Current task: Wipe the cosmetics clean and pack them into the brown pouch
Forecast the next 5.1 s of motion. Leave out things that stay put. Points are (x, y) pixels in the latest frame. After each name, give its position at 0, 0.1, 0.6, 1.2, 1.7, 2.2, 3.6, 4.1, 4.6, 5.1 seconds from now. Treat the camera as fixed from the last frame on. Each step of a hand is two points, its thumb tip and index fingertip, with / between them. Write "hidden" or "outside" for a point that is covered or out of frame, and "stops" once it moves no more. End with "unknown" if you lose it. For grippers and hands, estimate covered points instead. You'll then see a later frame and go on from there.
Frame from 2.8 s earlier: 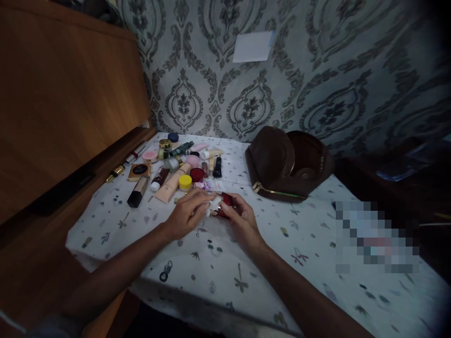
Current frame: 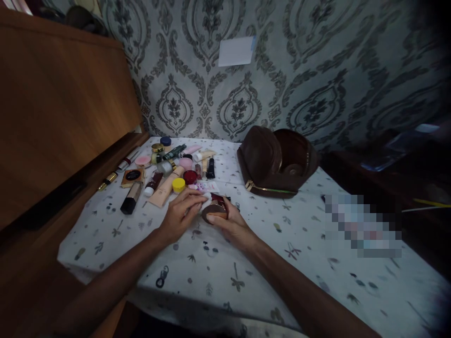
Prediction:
red jar with rose-gold lid: (216, 210) (215, 211) (213, 209) (216, 209) (208, 216) (210, 204) (198, 218) (195, 221) (194, 224) (193, 229)
white wipe: (206, 200) (205, 200) (199, 201) (206, 204) (203, 205) (192, 199) (190, 210) (186, 212) (182, 234) (191, 238)
left hand: (199, 202)/(207, 200) (198, 202)/(208, 200) (196, 199)/(204, 198) (199, 206)/(210, 203) (197, 203)/(208, 201) (197, 199)/(199, 194) (185, 219)/(194, 210) (181, 218)/(190, 210) (180, 239)/(187, 238) (188, 245)/(196, 243)
right hand: (207, 215)/(208, 196) (206, 218)/(206, 199) (205, 218)/(209, 201) (204, 218)/(210, 204) (200, 225)/(205, 207) (208, 208)/(211, 198) (198, 229)/(201, 210) (197, 233)/(198, 210) (197, 237)/(200, 208) (197, 244)/(197, 218)

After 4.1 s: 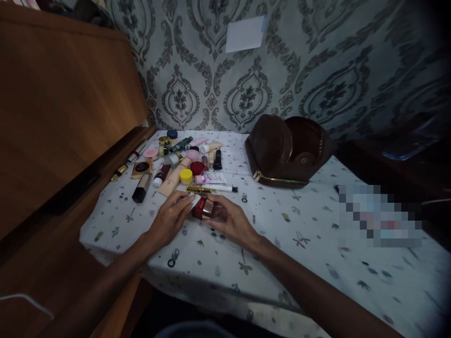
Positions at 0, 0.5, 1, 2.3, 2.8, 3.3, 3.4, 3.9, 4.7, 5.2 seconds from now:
red jar with rose-gold lid: (203, 208) (202, 211) (201, 216) (202, 224) (203, 228) (207, 223) (207, 223) (207, 226) (206, 224) (210, 226)
white wipe: (195, 200) (191, 220) (200, 223) (194, 216) (192, 221) (201, 219) (200, 219) (197, 227) (199, 228) (202, 231)
left hand: (190, 205)/(198, 197) (189, 224)/(195, 224) (197, 229)/(204, 227) (195, 209)/(196, 214) (194, 215)/(198, 215) (201, 212)/(205, 211) (200, 213)/(204, 212) (195, 221)/(200, 220) (195, 221)/(201, 219) (199, 228)/(207, 217)
right hand: (205, 220)/(206, 199) (206, 223)/(208, 196) (205, 230)/(205, 206) (205, 238)/(202, 213) (204, 242)/(201, 212) (208, 237)/(205, 210) (208, 236)/(205, 210) (205, 241)/(200, 213) (205, 239)/(204, 210) (205, 241)/(205, 215)

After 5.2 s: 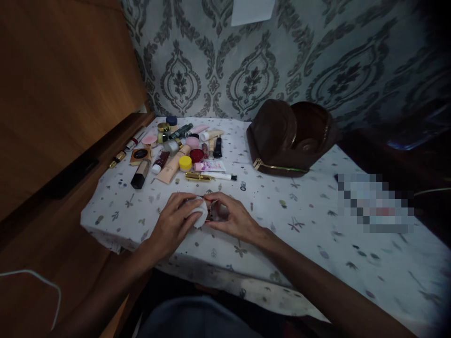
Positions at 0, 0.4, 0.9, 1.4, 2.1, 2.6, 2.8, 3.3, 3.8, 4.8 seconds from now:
red jar with rose-gold lid: (209, 210) (203, 211) (205, 212) (206, 212) (209, 215) (202, 213) (201, 215) (198, 217) (194, 217) (213, 191)
white wipe: (200, 214) (194, 209) (198, 220) (197, 220) (199, 219) (192, 221) (188, 221) (190, 208) (187, 201) (213, 182)
left hand: (198, 211)/(205, 202) (190, 201)/(197, 201) (194, 217)/(203, 206) (193, 214)/(199, 205) (196, 211)/(203, 204) (189, 214)/(195, 212) (186, 213)/(193, 209) (192, 200)/(196, 203) (192, 203)/(195, 200) (204, 182)/(216, 174)
right hand: (203, 224)/(204, 200) (204, 224)/(202, 200) (203, 228)/(201, 199) (203, 228)/(201, 201) (207, 224)/(198, 204) (203, 228)/(199, 202) (204, 229)/(198, 202) (207, 229)/(197, 202) (208, 228)/(196, 212) (222, 192)/(218, 179)

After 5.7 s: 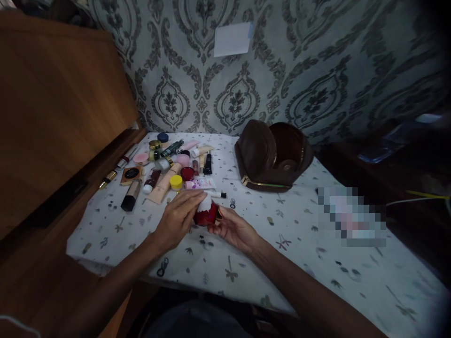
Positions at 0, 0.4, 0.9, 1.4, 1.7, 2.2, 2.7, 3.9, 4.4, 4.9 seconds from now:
red jar with rose-gold lid: (208, 214) (209, 205) (204, 207) (207, 214) (206, 218) (210, 219) (222, 214) hidden hidden hidden
white wipe: (204, 203) (198, 206) (189, 205) (194, 227) (194, 227) (195, 209) (223, 219) hidden hidden hidden
left hand: (195, 205)/(209, 194) (194, 210)/(203, 210) (194, 204)/(197, 198) (201, 208)/(205, 202) (200, 208)/(200, 213) (203, 207)/(204, 209) (219, 228)/(228, 222) (269, 181)/(280, 164) (275, 172)/(274, 168) (272, 174)/(272, 169)
right hand: (218, 206)/(207, 209) (218, 207)/(214, 199) (210, 218)/(210, 199) (203, 226)/(209, 197) (201, 234)/(203, 201) (198, 232)/(208, 201) (211, 223)/(212, 209) unknown

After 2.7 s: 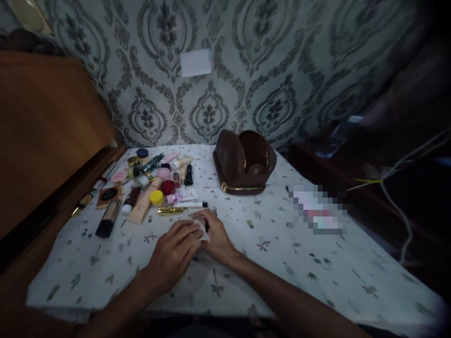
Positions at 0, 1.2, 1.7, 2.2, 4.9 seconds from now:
red jar with rose-gold lid: (203, 224) hidden hidden hidden (244, 163)
brown zippered pouch: (244, 162) (248, 164) (247, 163) (245, 164) (252, 186)
left hand: (198, 241)/(206, 233) (240, 186)/(248, 170) (246, 176)/(245, 173) (244, 178)/(245, 174) (245, 208)/(248, 202)

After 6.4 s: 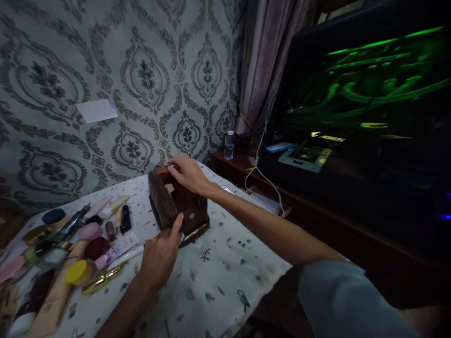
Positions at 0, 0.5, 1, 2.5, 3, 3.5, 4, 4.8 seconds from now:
white wipe: (181, 238) (169, 251) (170, 255) (143, 288) (19, 302) (36, 275) (40, 276) (63, 292)
left hand: (176, 234)/(180, 215) (167, 244)/(163, 227) (168, 244)/(163, 232) (134, 302)/(149, 289) (3, 320)/(23, 293) (41, 286)/(34, 281) (29, 283)/(36, 282) (48, 246)/(47, 244)
right hand: (169, 169)/(166, 166) (187, 229)/(199, 198) (190, 230)/(200, 199) (160, 253)/(150, 243) (105, 288)/(86, 283) (107, 287)/(88, 284) (109, 286)/(90, 283) (107, 289)/(87, 280)

